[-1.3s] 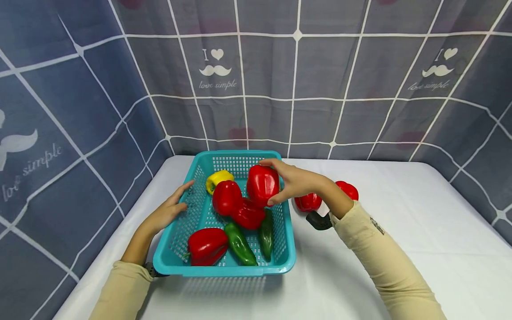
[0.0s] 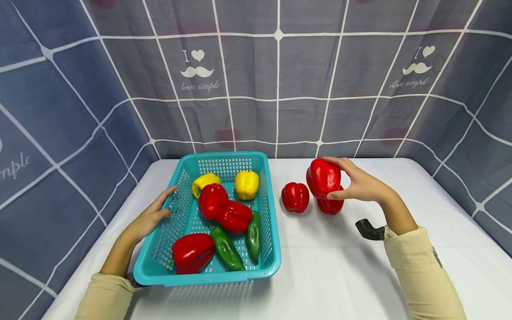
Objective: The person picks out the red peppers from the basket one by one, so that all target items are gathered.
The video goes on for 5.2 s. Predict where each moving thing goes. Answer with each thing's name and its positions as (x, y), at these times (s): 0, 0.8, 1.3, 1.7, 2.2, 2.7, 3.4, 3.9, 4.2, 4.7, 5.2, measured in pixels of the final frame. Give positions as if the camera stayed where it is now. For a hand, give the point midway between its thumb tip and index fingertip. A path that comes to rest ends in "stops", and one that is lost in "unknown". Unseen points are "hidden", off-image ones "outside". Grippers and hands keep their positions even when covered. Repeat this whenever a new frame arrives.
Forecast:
red bell pepper: (323, 179) (352, 181) (364, 185) (365, 190) (362, 195) (362, 198) stops
right hand: (326, 178) (355, 182) (368, 185) (368, 191) (365, 195) (364, 197) (367, 199) (370, 199) (370, 198) (369, 193) (359, 185)

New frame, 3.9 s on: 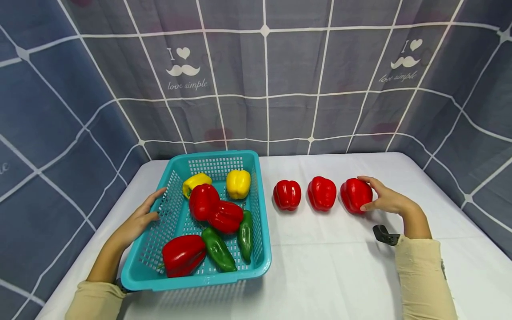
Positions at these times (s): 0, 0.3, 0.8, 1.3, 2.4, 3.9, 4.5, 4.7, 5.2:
long red bell pepper: (184, 255) (184, 255) (184, 255) (184, 255) (184, 255) (180, 257) (184, 256) (180, 252) (186, 237)
right hand: (361, 194) (361, 193) (359, 188) (349, 181) (246, 175) (181, 256) (182, 257) (180, 252) (185, 237)

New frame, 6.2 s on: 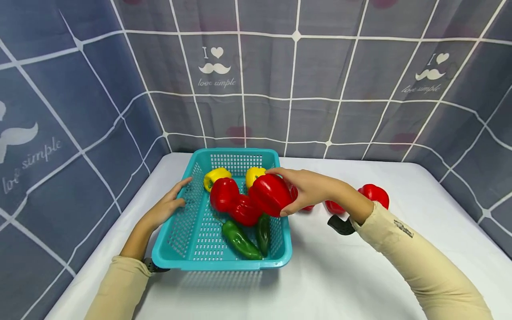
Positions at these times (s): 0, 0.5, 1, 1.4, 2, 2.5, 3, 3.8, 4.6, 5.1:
long red bell pepper: (270, 195) (294, 195) (306, 199) (311, 202) (314, 210) (314, 219) (312, 224) (313, 227) (312, 229) (307, 231)
right hand: (272, 195) (295, 195) (303, 199) (308, 203) (311, 209) (309, 219) (307, 224) (306, 226) (307, 229) (308, 220)

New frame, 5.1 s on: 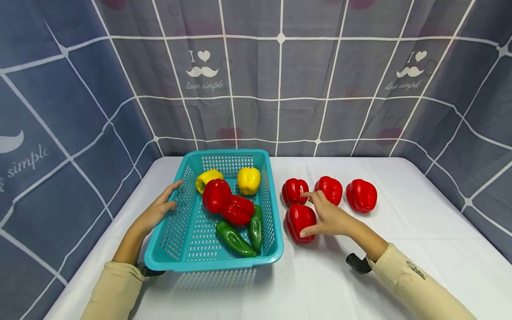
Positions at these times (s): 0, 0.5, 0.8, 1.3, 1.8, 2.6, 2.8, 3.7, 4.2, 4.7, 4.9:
red bell pepper: (238, 210) (238, 210) (238, 210) (238, 210) (238, 210) (231, 223) (221, 225) stops
right hand: (300, 216) (294, 208) (284, 199) (264, 188) (237, 197) (227, 228) (225, 224) (216, 230) stops

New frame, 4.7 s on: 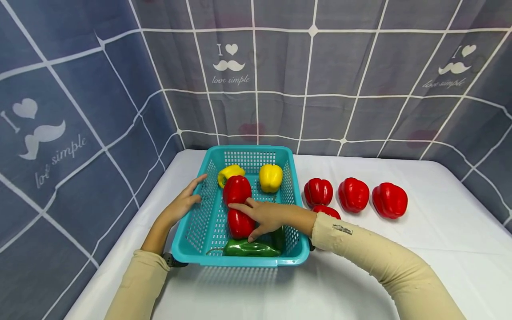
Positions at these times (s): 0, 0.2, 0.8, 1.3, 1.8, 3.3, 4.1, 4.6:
red bell pepper: (242, 221) (243, 221) (248, 219) (253, 211) (260, 202) (319, 186) (358, 208) (362, 220)
right hand: (237, 225) (238, 226) (243, 220) (249, 212) (256, 204) (318, 185) (358, 210) (362, 222)

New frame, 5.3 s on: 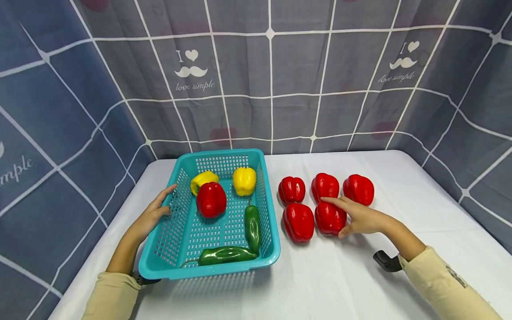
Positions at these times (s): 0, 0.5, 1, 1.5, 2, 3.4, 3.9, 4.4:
red bell pepper: (211, 200) (211, 200) (211, 200) (211, 200) (211, 200) (209, 201) (214, 212) (225, 226)
right hand: (331, 219) (332, 219) (335, 217) (329, 206) (293, 188) (208, 198) (214, 208) (217, 220)

